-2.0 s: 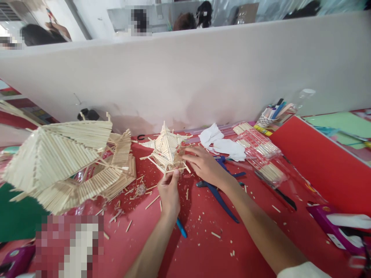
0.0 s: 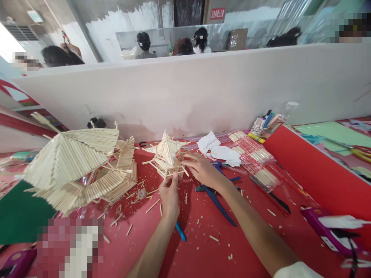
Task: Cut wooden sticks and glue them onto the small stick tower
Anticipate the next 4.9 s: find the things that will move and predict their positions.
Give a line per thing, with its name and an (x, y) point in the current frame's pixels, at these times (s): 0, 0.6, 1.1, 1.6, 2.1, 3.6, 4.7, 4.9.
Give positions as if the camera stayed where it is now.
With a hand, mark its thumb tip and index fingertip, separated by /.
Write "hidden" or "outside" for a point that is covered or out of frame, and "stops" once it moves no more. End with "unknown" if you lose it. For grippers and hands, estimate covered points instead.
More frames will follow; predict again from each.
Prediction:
left hand: (177, 173)/(179, 176) (176, 173)/(179, 177) (178, 176)/(179, 175) (167, 180)/(167, 185) (168, 179)/(169, 179) (150, 173)/(153, 176) (150, 170)/(153, 172) (151, 169)/(154, 172)
right hand: (191, 165)/(177, 164) (190, 166)/(177, 164) (189, 164)/(177, 161) (194, 158)/(185, 151) (193, 157)/(188, 155) (181, 171)/(178, 171) (179, 170)/(177, 167) (179, 170)/(177, 167)

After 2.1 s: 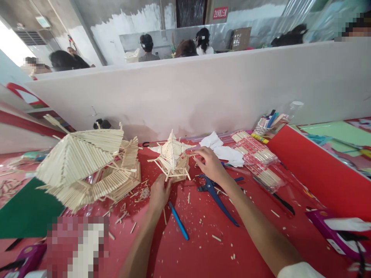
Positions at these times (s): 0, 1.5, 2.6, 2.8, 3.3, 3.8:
left hand: (171, 179)/(172, 178) (154, 173)/(156, 176) (154, 169)/(156, 171) (154, 169)/(157, 172) (155, 169)/(158, 172) (168, 179)/(167, 175)
right hand: (195, 157)/(190, 155) (184, 171)/(181, 170) (181, 170)/(180, 167) (181, 170)/(180, 167) (182, 171)/(180, 167) (183, 171)/(181, 163)

